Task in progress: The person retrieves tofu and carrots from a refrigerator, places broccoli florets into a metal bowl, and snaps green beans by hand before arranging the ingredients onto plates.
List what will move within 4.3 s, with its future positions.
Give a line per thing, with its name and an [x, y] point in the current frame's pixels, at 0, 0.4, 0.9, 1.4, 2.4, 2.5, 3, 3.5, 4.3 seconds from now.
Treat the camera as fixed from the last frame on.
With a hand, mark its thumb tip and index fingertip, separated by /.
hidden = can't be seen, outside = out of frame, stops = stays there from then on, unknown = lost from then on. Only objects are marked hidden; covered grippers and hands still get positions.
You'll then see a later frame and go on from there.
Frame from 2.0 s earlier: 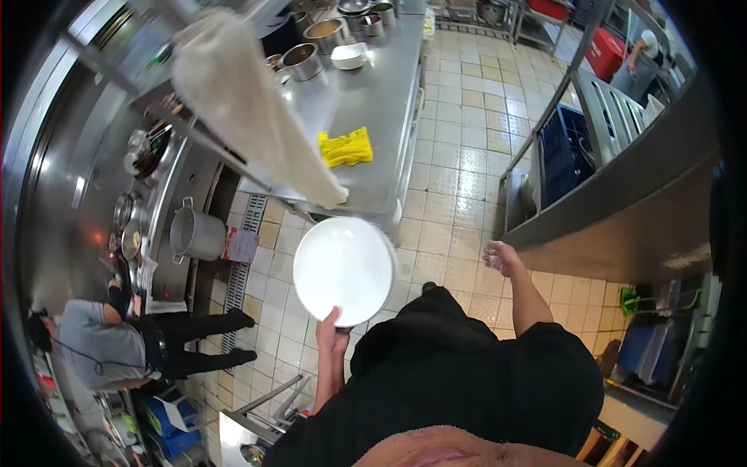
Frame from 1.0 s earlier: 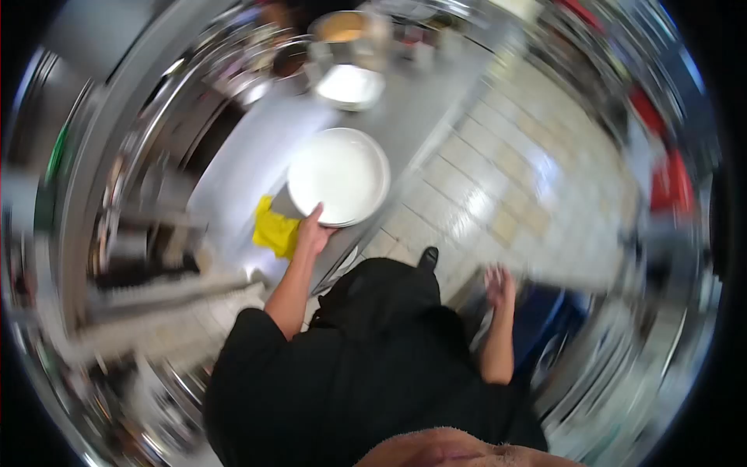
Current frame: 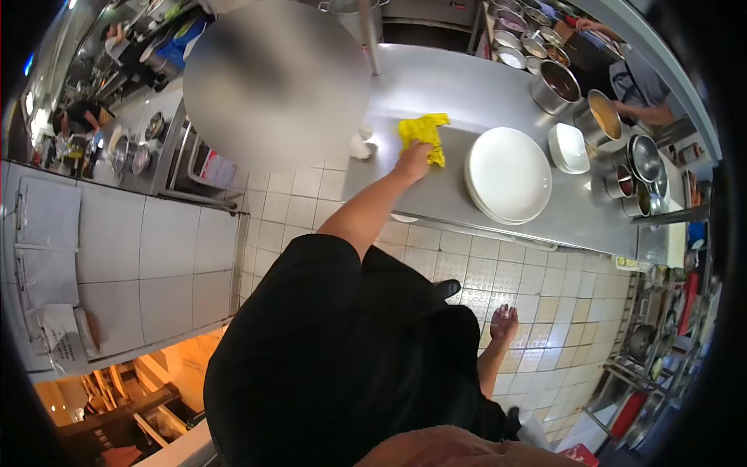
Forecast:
yellow cloth: [424, 134] [417, 159] stops
metal bowl of fried tofu: hidden hidden hidden hidden hidden hidden [107, 155] [112, 156] [118, 144]
left hand: [425, 156]/[428, 147] [376, 206]/[383, 194] [286, 281]/[283, 283] [270, 262]/[270, 259] [236, 266]/[235, 268] [214, 242]/[215, 245] [171, 193]/[174, 193] [120, 150]/[122, 147] [132, 136]/[132, 136]
right hand: [517, 309]/[511, 305] [486, 281]/[487, 275] [482, 278]/[476, 281] [477, 274]/[476, 277] [393, 190]/[398, 196] [382, 177]/[387, 183] [327, 142]/[331, 149] [305, 159]/[306, 168] [271, 224]/[282, 230]

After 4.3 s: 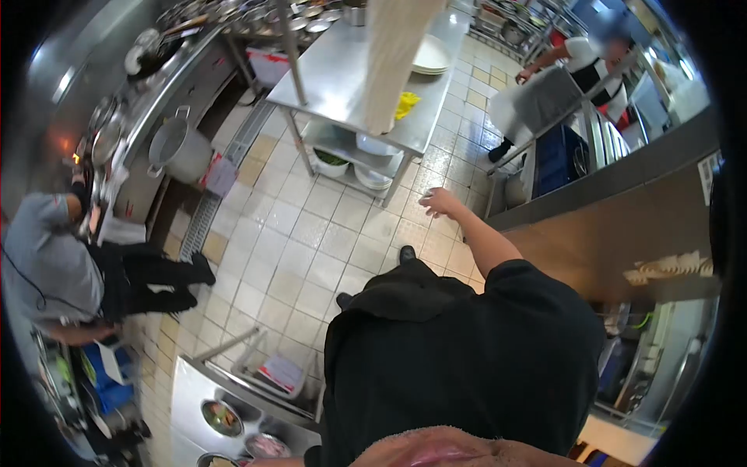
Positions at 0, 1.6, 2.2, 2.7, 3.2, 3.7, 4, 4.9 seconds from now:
metal bowl of fried tofu: [217, 461] [516, 30] outside outside outside outside outside hidden
left hand: [211, 437]/[211, 439] outside outside outside outside outside outside [507, 24]/[506, 25]
right hand: [419, 202]/[423, 201] [519, 41]/[519, 42] [484, 6]/[482, 6] outside/[477, 1] outside outside outside [562, 55]/[561, 54]

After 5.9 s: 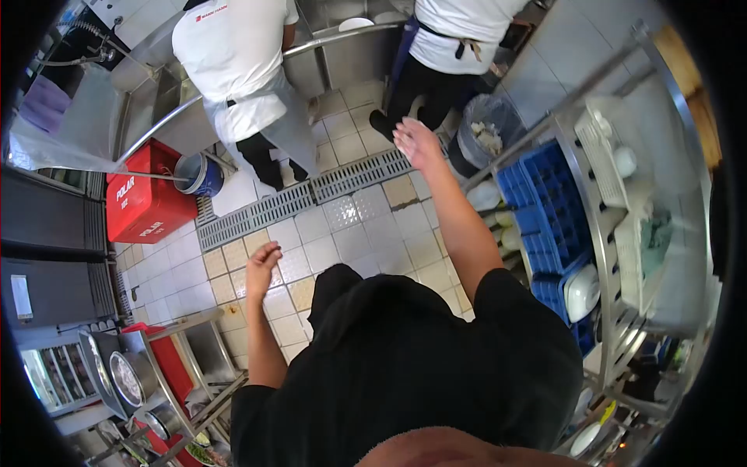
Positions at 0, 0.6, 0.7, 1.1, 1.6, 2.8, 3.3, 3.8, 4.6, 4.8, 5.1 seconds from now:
left hand: [278, 254]/[277, 246] [264, 93]/[264, 90] [268, 108]/[266, 109] [313, 197]/[312, 207] [345, 238]/[348, 243] [122, 303]/[123, 303] [76, 343]/[74, 343] [80, 341]/[83, 345] [66, 383]/[68, 387] [65, 394]/[70, 402] [68, 399]/[71, 405]
right hand: [407, 122]/[405, 120] [334, 6]/[333, 7] [327, 5]/[325, 6] [329, 17]/[328, 17] [331, 25]/[329, 25] [132, 260]/[134, 260] [129, 225]/[130, 224] [93, 270]/[94, 270] [87, 302]/[88, 300] [83, 331]/[84, 330] [81, 342]/[82, 341]

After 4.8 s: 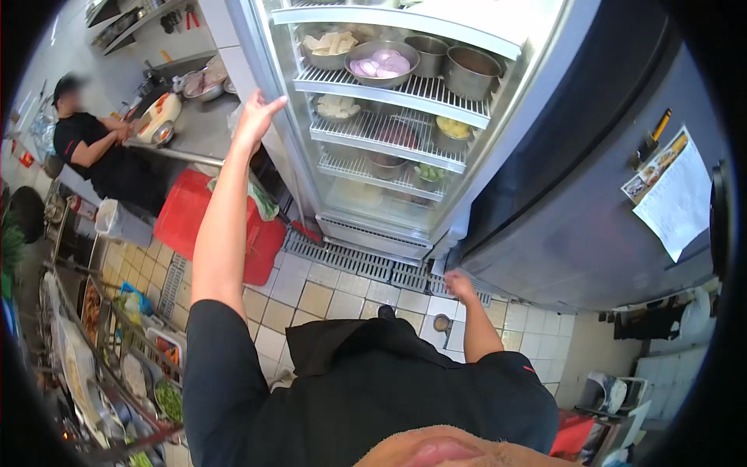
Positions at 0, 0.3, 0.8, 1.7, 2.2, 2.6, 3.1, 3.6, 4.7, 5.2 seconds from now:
glass refrigerator door: [397, 117] [383, 122] [382, 142] [463, 241] stops
white tofu pieces: hidden hidden hidden hidden hidden hidden hidden [304, 124] [345, 109] [334, 115]
left hand: [286, 101]/[264, 94] [280, 88]/[260, 81] [243, 133]/[249, 132] [335, 132]/[338, 116] [346, 101]/[348, 96] [351, 102]/[355, 92] [342, 98]/[343, 90] [299, 118]/[314, 118] [346, 98]/[352, 97] [335, 90]/[340, 86]
right hand: [447, 280]/[447, 281] [423, 289]/[423, 288] [342, 328]/[343, 329] [324, 296]/[329, 298] [355, 114]/[358, 111] [362, 120]/[362, 120] [365, 118]/[366, 113] [347, 118]/[345, 112] [361, 106]/[365, 106] [348, 109]/[356, 104]

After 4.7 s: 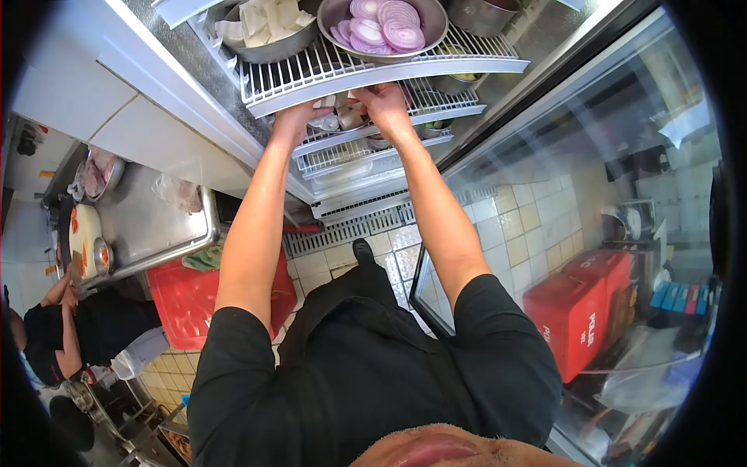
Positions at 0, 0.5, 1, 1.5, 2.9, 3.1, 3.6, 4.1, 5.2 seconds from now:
glass refrigerator door: [572, 228] [572, 228] [572, 228] [572, 228] [550, 365] [571, 327] [473, 205] [422, 179] [422, 179]
white tofu pieces: [323, 103] [323, 123] [323, 150] [296, 214] [475, 433] [503, 409] [462, 324] hidden [553, 452]
orange carrot slices: hidden hidden hidden hidden [394, 329] [464, 368] [557, 375] [578, 391] [543, 455]
left hand: [318, 87]/[321, 80] [295, 83]/[296, 73] [332, 156]/[323, 138] [304, 216]/[296, 201] [469, 442]/[483, 431] [498, 416]/[507, 406] [467, 328]/[463, 322] [518, 244]/[515, 238] [553, 455]/[548, 455]
right hand: [353, 91]/[353, 86] [339, 105]/[343, 91] outside outside [409, 324]/[404, 324] [478, 368]/[475, 362] [555, 383]/[558, 377] [576, 396]/[578, 394] [544, 458]/[542, 458]

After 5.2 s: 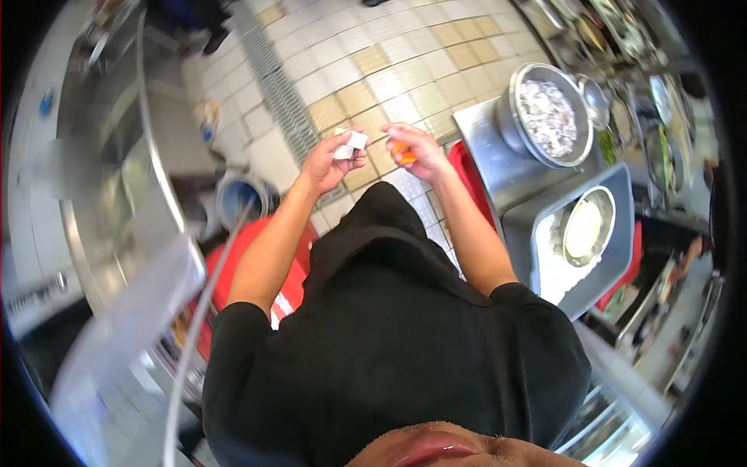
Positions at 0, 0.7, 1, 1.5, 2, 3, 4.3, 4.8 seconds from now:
white tofu pieces: [350, 144] outside outside outside outside outside outside hidden
orange carrot slices: [403, 153] outside outside outside outside outside outside hidden
left hand: [347, 135]/[361, 132] outside outside outside outside outside outside unknown
right hand: [392, 137]/[384, 130] outside outside outside outside outside outside unknown

